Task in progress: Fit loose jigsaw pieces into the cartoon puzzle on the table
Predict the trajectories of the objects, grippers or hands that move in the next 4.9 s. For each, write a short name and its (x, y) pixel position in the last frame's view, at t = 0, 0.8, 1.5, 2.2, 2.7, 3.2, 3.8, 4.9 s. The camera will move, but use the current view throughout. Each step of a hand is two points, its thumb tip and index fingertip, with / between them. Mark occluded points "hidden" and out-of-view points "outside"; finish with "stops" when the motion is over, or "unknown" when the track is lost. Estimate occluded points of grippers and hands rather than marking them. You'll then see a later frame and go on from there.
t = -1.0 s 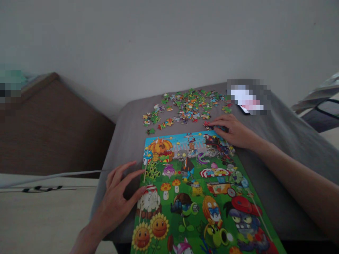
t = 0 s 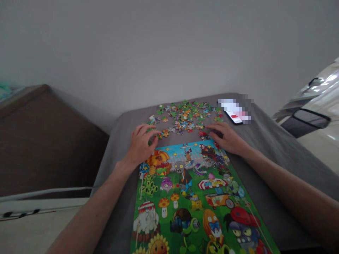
pale gray-green jigsaw piece: (152, 118) (152, 118) (152, 118) (152, 118) (152, 118) (152, 114) (151, 110) (161, 106)
left hand: (156, 136)/(160, 133) (150, 139)/(156, 137) (148, 140)/(151, 133) (173, 132)/(172, 121) (170, 130)/(171, 123) unknown
right hand: (210, 133)/(203, 129) (198, 138)/(204, 135) (205, 131)/(201, 128) (202, 132)/(196, 129) stops

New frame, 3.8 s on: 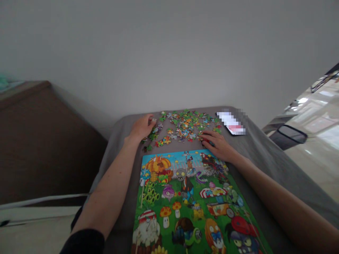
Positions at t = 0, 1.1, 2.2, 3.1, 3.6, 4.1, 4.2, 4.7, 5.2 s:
pale gray-green jigsaw piece: (154, 116) (164, 112) stops
gray and purple jigsaw piece: (160, 126) (160, 126) (160, 126) (160, 126) (160, 126) (160, 124) (160, 123) (185, 144) (204, 170)
left hand: (155, 121)/(153, 115) (132, 244)/(143, 215) (136, 246)/(154, 229) (134, 241)/(150, 227) (159, 148)/(162, 143) (162, 125)/(161, 123) (162, 124)/(162, 122) (187, 146)/(186, 141) (205, 173)/(207, 173)

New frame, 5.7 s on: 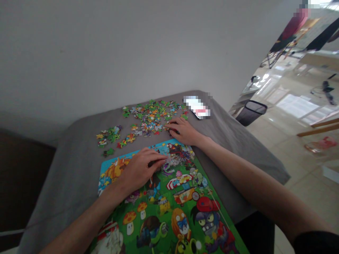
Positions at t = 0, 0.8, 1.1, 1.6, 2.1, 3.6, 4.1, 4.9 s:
gray patterned jigsaw piece: hidden hidden hidden hidden (159, 124) (138, 167) (138, 172) (140, 166)
left hand: (166, 161)/(169, 160) (166, 160)/(168, 161) (164, 158)/(165, 158) (121, 141)/(126, 141) (118, 139)/(123, 137) (130, 167)/(130, 140) stops
right hand: (170, 131)/(163, 127) (170, 131)/(163, 126) (170, 131)/(162, 127) (170, 130)/(165, 127) (158, 130)/(155, 124) (135, 173)/(126, 170) (134, 178)/(127, 175) (135, 174)/(130, 167)

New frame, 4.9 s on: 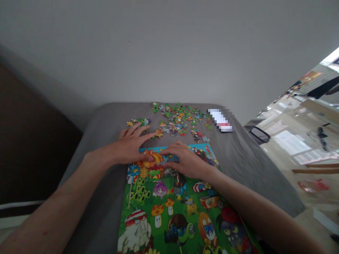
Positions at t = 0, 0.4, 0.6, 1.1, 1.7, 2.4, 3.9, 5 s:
right hand: (162, 167)/(158, 159) (162, 164)/(161, 164) (160, 165)/(159, 164) (169, 172)/(164, 167) (178, 156)/(173, 154) (171, 208)/(158, 178) (185, 133)/(181, 128) (171, 125)/(168, 122)

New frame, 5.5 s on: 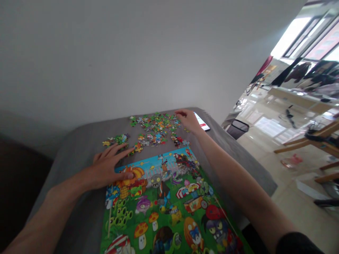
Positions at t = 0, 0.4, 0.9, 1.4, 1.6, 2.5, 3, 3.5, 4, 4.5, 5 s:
dark multicolored jigsaw piece: (176, 114) (182, 120) stops
purple and green jigsaw piece: hidden hidden hidden hidden (160, 127) (178, 170) (177, 179) (174, 179) (176, 181) (178, 180) (177, 177)
right hand: (177, 115)/(173, 114) (191, 121)/(187, 119) (182, 128)/(177, 127) (170, 137)/(167, 136) (157, 131)/(157, 129) (181, 172)/(175, 170) (181, 181)/(176, 184) (179, 186)/(173, 184) (182, 199)/(178, 188) (181, 200)/(179, 189) (180, 203)/(177, 191)

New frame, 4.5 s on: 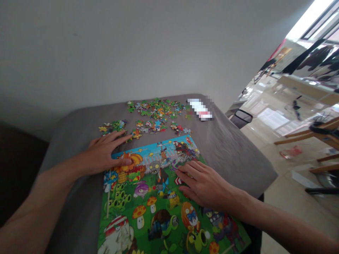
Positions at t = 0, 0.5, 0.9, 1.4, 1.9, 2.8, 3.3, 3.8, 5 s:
right hand: (179, 186)/(177, 176) (178, 189)/(175, 178) (182, 175)/(174, 172) (182, 174)/(172, 171) (181, 174)/(172, 171) (188, 157)/(185, 151) (188, 156)/(185, 152) (189, 157)/(185, 155) (189, 158)/(185, 155)

